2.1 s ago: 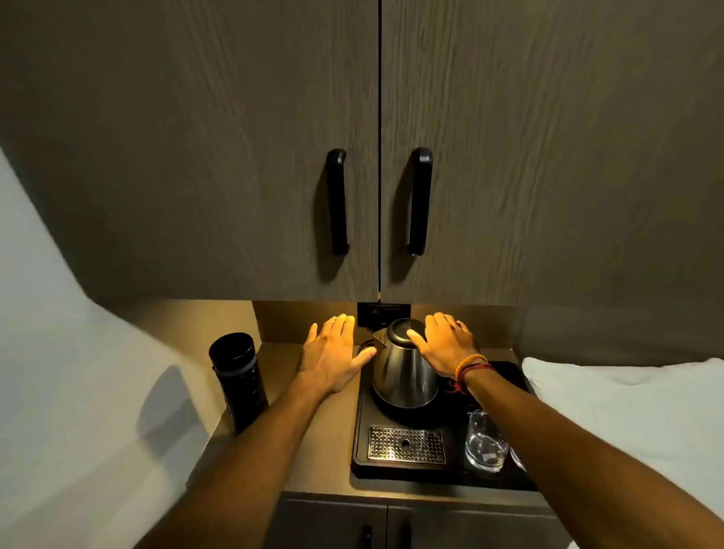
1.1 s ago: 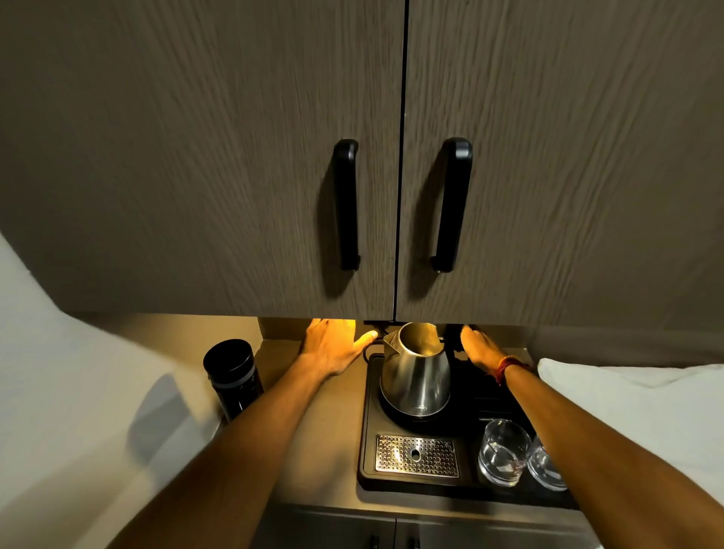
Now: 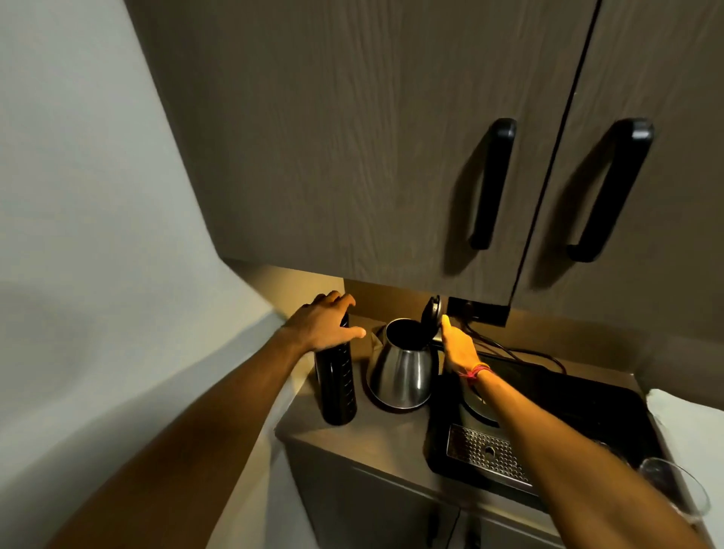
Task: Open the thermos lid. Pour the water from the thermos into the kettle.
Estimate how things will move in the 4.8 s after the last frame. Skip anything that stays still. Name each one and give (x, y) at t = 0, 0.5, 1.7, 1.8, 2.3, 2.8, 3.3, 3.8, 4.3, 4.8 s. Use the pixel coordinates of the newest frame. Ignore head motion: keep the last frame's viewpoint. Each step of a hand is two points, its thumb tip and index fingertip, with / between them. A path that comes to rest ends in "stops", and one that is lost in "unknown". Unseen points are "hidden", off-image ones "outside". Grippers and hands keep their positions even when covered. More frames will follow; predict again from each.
stainless steel electric kettle: (404, 366) (391, 373) (389, 372) (389, 372) (390, 371) (392, 373) (394, 374) stops
tall black thermos: (335, 371) (334, 373) (333, 368) (333, 368) (335, 372) (343, 368) (344, 356) stops
round black thermos lid: (331, 310) (333, 317) (390, 433) stops
left hand: (358, 335)/(350, 307) (352, 326)/(330, 302) (345, 367)/(303, 363) (353, 365)/(311, 350) (360, 370)/(333, 343) (367, 373)/(342, 342) (363, 371)/(339, 335) stops
right hand: (452, 342)/(445, 360) (423, 334)/(423, 332) (421, 348)/(420, 318) stops

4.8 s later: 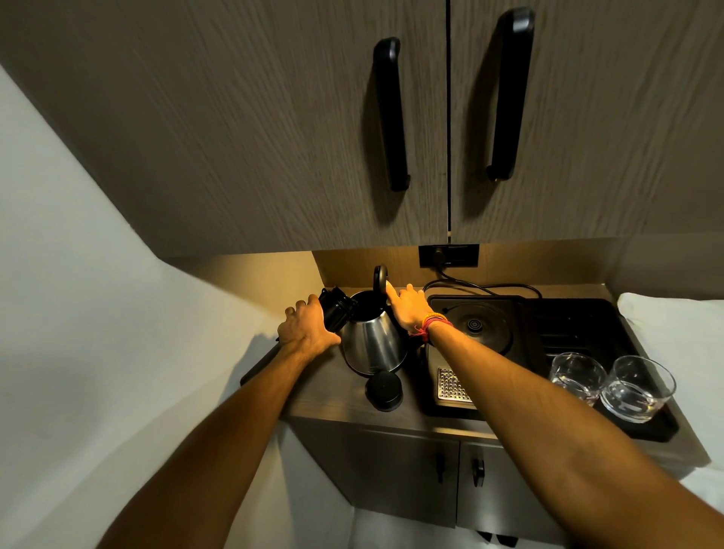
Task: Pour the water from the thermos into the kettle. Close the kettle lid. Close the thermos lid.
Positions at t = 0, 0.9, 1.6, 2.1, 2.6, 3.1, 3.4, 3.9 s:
stainless steel electric kettle: (373, 334) (360, 335) (343, 342) (344, 349) stops
tall black thermos: (313, 326) (303, 344) (290, 347) (290, 347) (290, 347) (300, 355) (303, 353) (308, 338)
round black thermos lid: (384, 391) (384, 391) (384, 391) (388, 387) (354, 320) (296, 297) (293, 298) (292, 301)
left hand: (338, 340)/(313, 307) (332, 334)/(301, 316) (335, 378)/(300, 371) (403, 402)/(382, 367) (367, 331)/(343, 299) (307, 316)/(299, 291) (302, 318)/(307, 282) (327, 303)/(335, 273)
right hand: (392, 300)/(390, 279) (387, 306)/(384, 281) (354, 315)/(350, 292) (377, 342)/(371, 313) (365, 303)/(362, 276) (299, 347)/(311, 315) (301, 345)/(312, 313) (348, 329)/(348, 283)

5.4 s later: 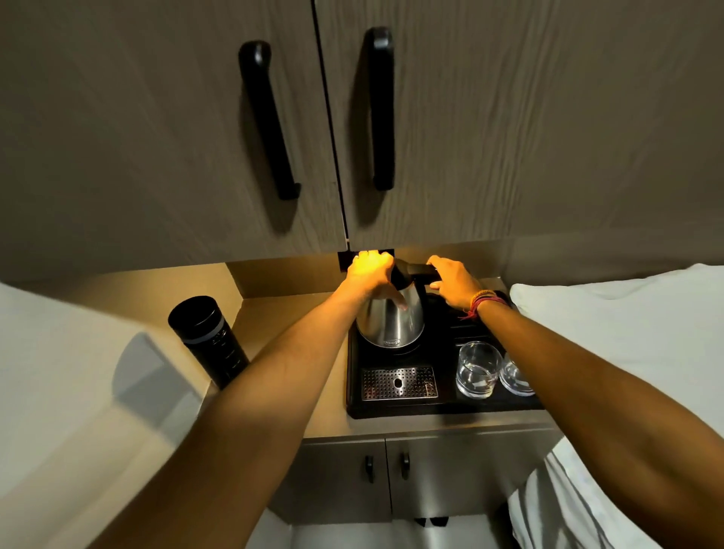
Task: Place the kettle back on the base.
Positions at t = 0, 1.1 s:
stainless steel electric kettle: (390, 308) (407, 317)
left hand: (408, 309)/(385, 273) (411, 304)/(386, 258)
right hand: (438, 286)/(432, 274) (444, 310)/(440, 261)

